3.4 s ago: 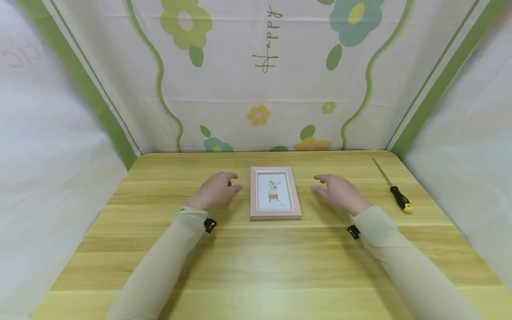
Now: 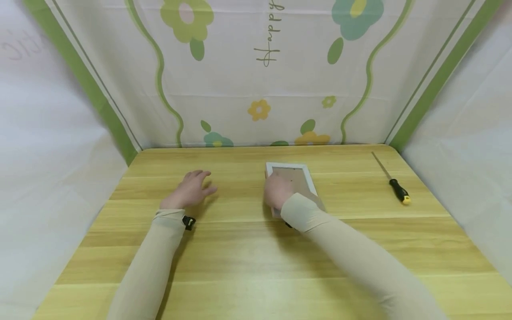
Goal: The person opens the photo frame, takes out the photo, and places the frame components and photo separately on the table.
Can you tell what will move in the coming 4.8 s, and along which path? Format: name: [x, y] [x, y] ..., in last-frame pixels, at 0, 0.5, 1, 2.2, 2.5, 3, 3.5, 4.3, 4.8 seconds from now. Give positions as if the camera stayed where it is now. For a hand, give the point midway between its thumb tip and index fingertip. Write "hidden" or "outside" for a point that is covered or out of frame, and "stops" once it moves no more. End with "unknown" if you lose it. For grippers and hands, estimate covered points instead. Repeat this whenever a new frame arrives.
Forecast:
black and yellow screwdriver: [392, 180] [392, 180] [392, 180] [392, 180] [392, 180] [391, 180] [391, 181] [379, 162] [346, 171]
left hand: [211, 181] [215, 181] [222, 181] [261, 191] [268, 196] [269, 197] unknown
right hand: [273, 190] [266, 199] [265, 194] [368, 164] [391, 174] [401, 182] [397, 185] [381, 165] [345, 176]

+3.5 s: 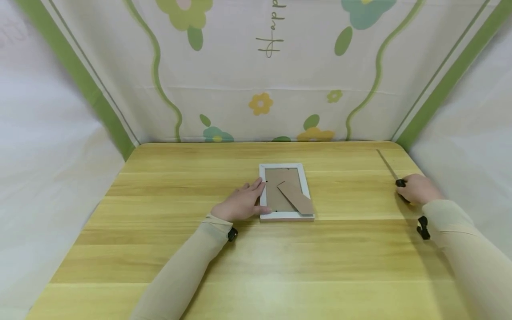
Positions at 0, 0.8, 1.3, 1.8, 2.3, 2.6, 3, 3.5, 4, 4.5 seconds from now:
black and yellow screwdriver: [399, 181] [388, 161] [354, 171] [329, 184] [320, 186] [316, 186] [314, 184] [313, 182] [310, 180] [310, 177]
right hand: [405, 185] [389, 164] [351, 176] [330, 188] [323, 191] [319, 190] [318, 188] [316, 186] [315, 183] [315, 180]

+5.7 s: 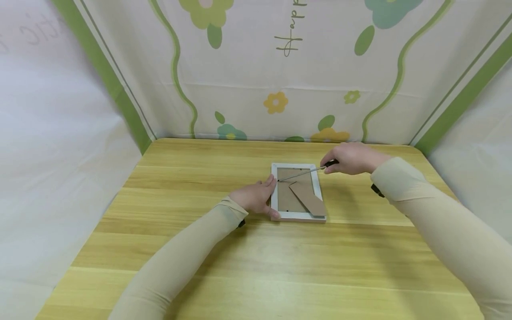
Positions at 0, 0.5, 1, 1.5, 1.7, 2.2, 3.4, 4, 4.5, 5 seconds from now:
black and yellow screwdriver: [320, 168] [317, 165] [313, 162] [315, 163] [318, 164] [334, 160] [327, 182] [325, 175] [321, 168] [316, 164]
right hand: [325, 170] [321, 167] [319, 168] [320, 168] [324, 168] [337, 164] [331, 186] [330, 179] [326, 172] [322, 168]

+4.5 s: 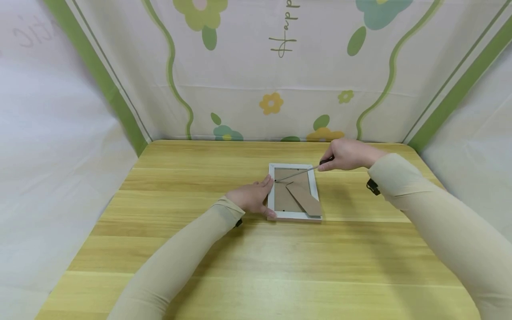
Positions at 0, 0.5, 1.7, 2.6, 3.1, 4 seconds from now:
black and yellow screwdriver: [316, 167] [311, 163] [302, 158] [294, 157] [293, 157] [322, 154]
right hand: [321, 170] [317, 167] [311, 160] [301, 155] [300, 155] [329, 160]

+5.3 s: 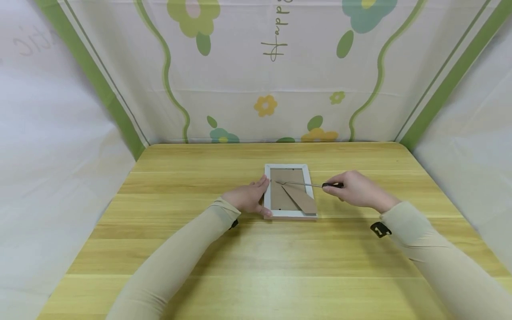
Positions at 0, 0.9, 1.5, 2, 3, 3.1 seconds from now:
black and yellow screwdriver: [321, 186] [312, 176] [298, 162] [289, 159] [276, 162] [275, 162]
right hand: [325, 190] [316, 180] [305, 168] [297, 162] [280, 158] [279, 157]

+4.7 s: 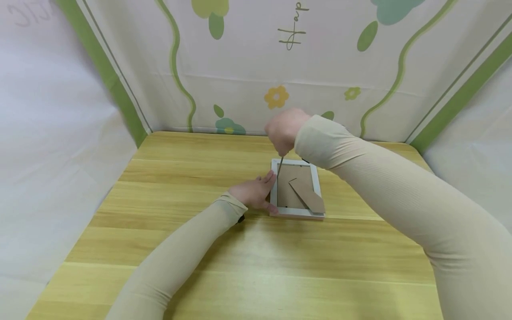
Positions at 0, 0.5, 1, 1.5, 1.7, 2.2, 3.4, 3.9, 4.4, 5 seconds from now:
black and yellow screwdriver: [282, 156] [283, 157] [282, 158] [281, 159] [281, 158] [281, 159] [288, 160] [285, 159] [297, 155] [321, 145]
right hand: [285, 145] [286, 149] [283, 149] [283, 150] [283, 150] [283, 151] [292, 155] [288, 152] [304, 150] [334, 150]

